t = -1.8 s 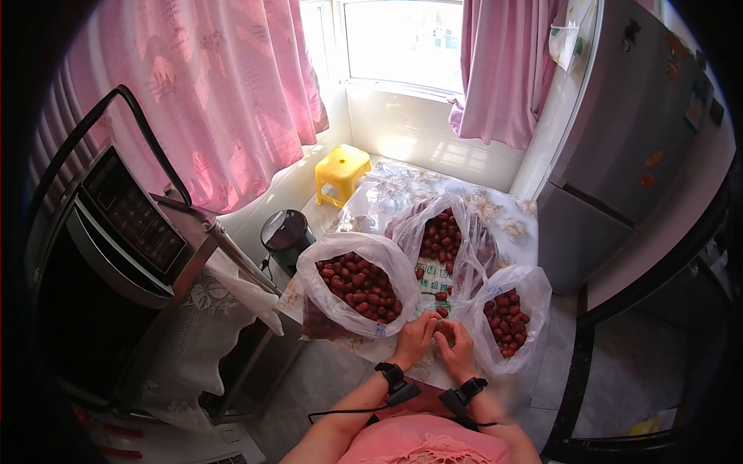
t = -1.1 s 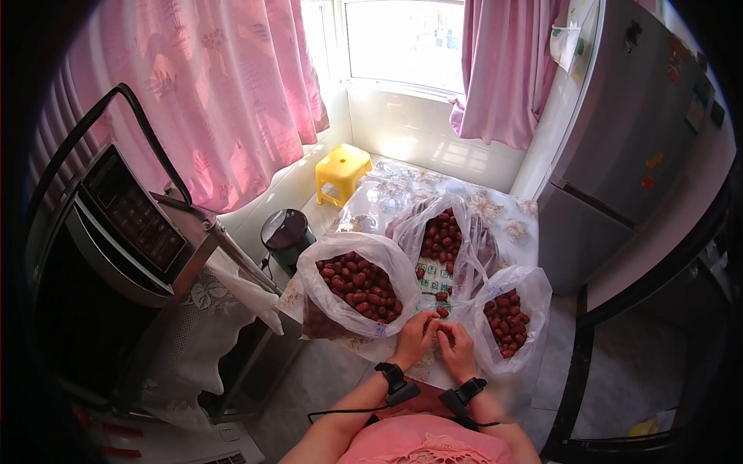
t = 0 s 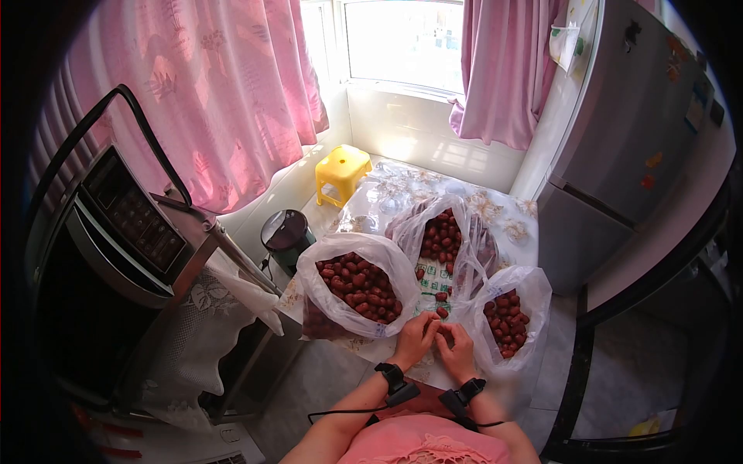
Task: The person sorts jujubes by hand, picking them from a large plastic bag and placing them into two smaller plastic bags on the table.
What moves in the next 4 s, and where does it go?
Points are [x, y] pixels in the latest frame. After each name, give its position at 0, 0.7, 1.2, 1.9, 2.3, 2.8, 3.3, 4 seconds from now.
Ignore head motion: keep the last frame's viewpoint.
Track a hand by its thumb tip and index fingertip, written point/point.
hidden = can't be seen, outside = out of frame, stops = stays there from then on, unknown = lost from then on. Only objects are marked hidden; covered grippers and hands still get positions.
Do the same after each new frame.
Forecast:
dark red jujube: [437, 324] [437, 323] [437, 324] [437, 324] [437, 325] [440, 333] [383, 340] [301, 360]
left hand: [438, 321]/[436, 319] [438, 322]/[436, 319] [438, 323]/[436, 319] [438, 323]/[436, 319] [439, 324]/[437, 321] [439, 331]/[441, 327] [384, 342]/[386, 337] [300, 367]/[305, 351]

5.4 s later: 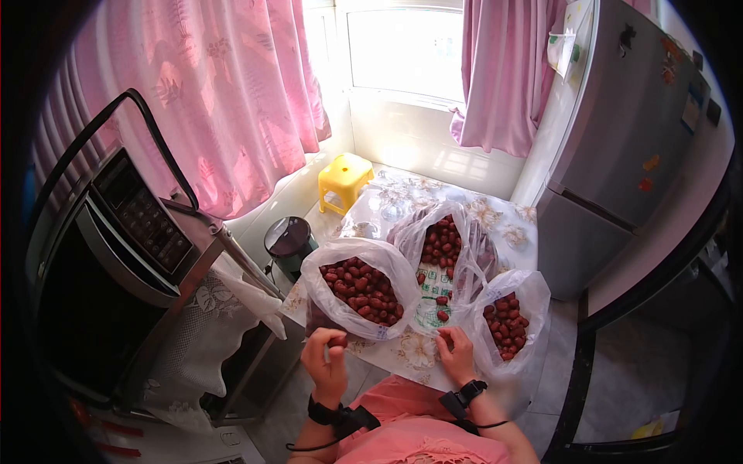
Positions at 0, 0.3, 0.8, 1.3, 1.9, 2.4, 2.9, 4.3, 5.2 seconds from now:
dark red jujube: [338, 342] [364, 325] [364, 290] hidden hidden hidden hidden hidden hidden
dark red jujube: [442, 316] [442, 316] [442, 316] [442, 315] [442, 314] [450, 321] [446, 350] [440, 346] [439, 341]
left hand: [341, 345]/[340, 337] [372, 327]/[363, 319] [371, 296]/[369, 282] [446, 324]/[451, 311] [440, 329]/[443, 319] [447, 330]/[455, 319] [452, 355]/[453, 348] [451, 350]/[444, 339] [443, 345]/[440, 337]

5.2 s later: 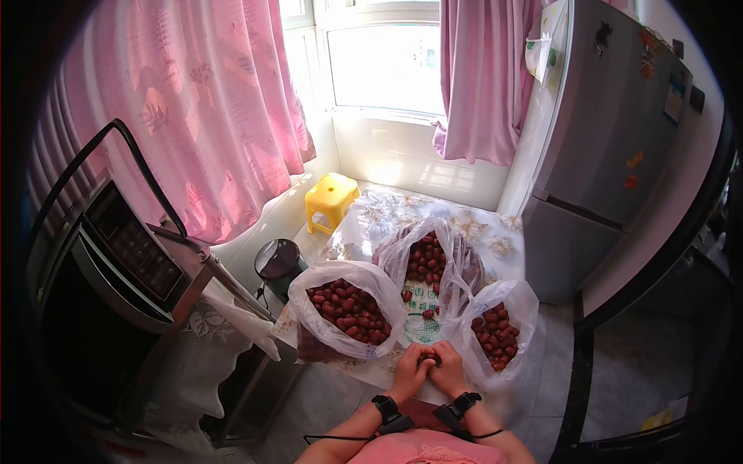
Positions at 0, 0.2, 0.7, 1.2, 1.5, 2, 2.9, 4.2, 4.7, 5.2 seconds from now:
dark red jujube: [428, 356] [428, 356] [428, 355] [429, 356] [429, 356] [429, 355] [429, 355] [427, 355] [398, 350] [338, 326]

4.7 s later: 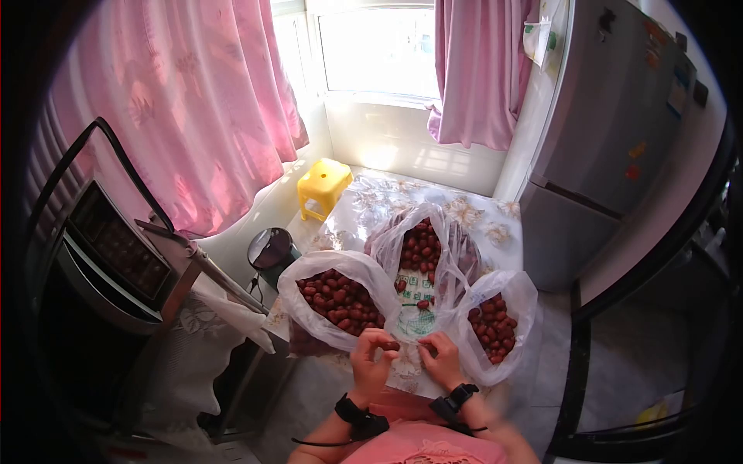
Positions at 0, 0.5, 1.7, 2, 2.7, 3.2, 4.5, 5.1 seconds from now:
dark red jujube: [391, 346] [327, 322] hidden hidden hidden hidden hidden hidden
dark red jujube: [423, 305] [423, 305] [416, 341] stops
left hand: [400, 349]/[390, 342] [327, 327]/[324, 316] [416, 340]/[419, 333] [416, 343]/[421, 333] [418, 340]/[419, 336] [416, 341]/[416, 336] [417, 343]/[421, 335] [423, 346]/[421, 340]

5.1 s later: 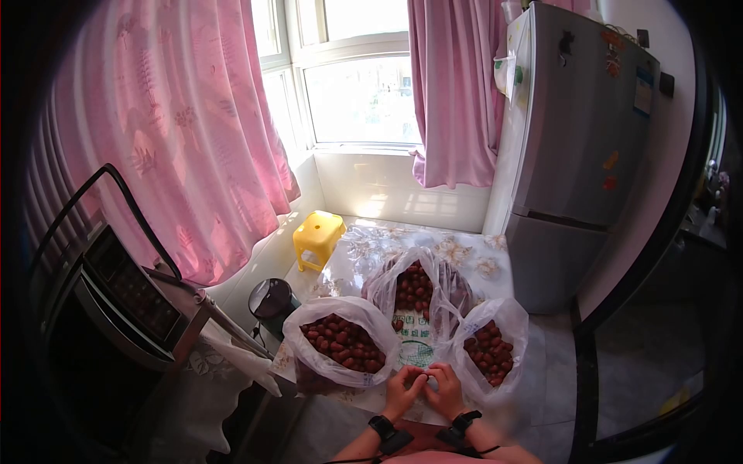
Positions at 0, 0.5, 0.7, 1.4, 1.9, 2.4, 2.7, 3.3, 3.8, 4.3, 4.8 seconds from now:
left hand: [424, 376]/[421, 372] [422, 374]/[420, 371] [422, 374]/[418, 372] [417, 373]/[419, 369] [421, 376]/[420, 368] [420, 375]/[418, 369] [422, 375]/[419, 369] [366, 357]/[362, 351] [422, 377]/[423, 364] [432, 323]/[424, 301] [436, 299]/[419, 272]

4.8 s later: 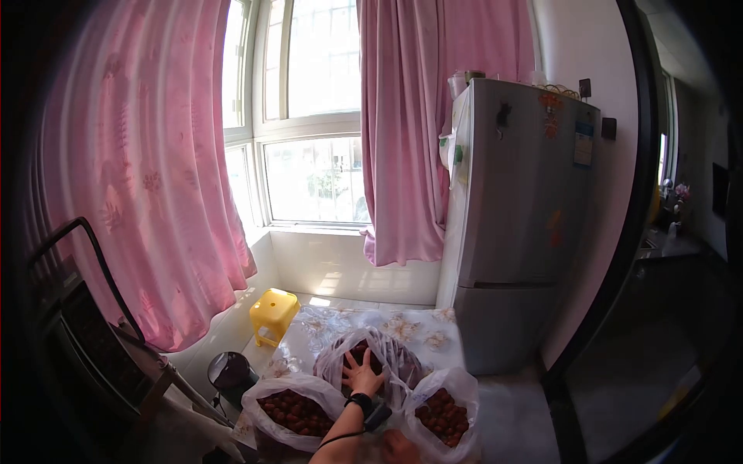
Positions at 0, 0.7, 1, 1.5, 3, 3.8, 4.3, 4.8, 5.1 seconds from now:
dark red jujube: hidden hidden hidden hidden [374, 422] [374, 426] [381, 435] stops
left hand: [386, 373]/[367, 349] [384, 411]/[378, 395] [382, 429]/[380, 407] [381, 432]/[377, 413] [373, 432]/[373, 417] [376, 431]/[370, 419] [391, 437]/[380, 431] [383, 434]/[380, 430] [383, 434]/[380, 430]

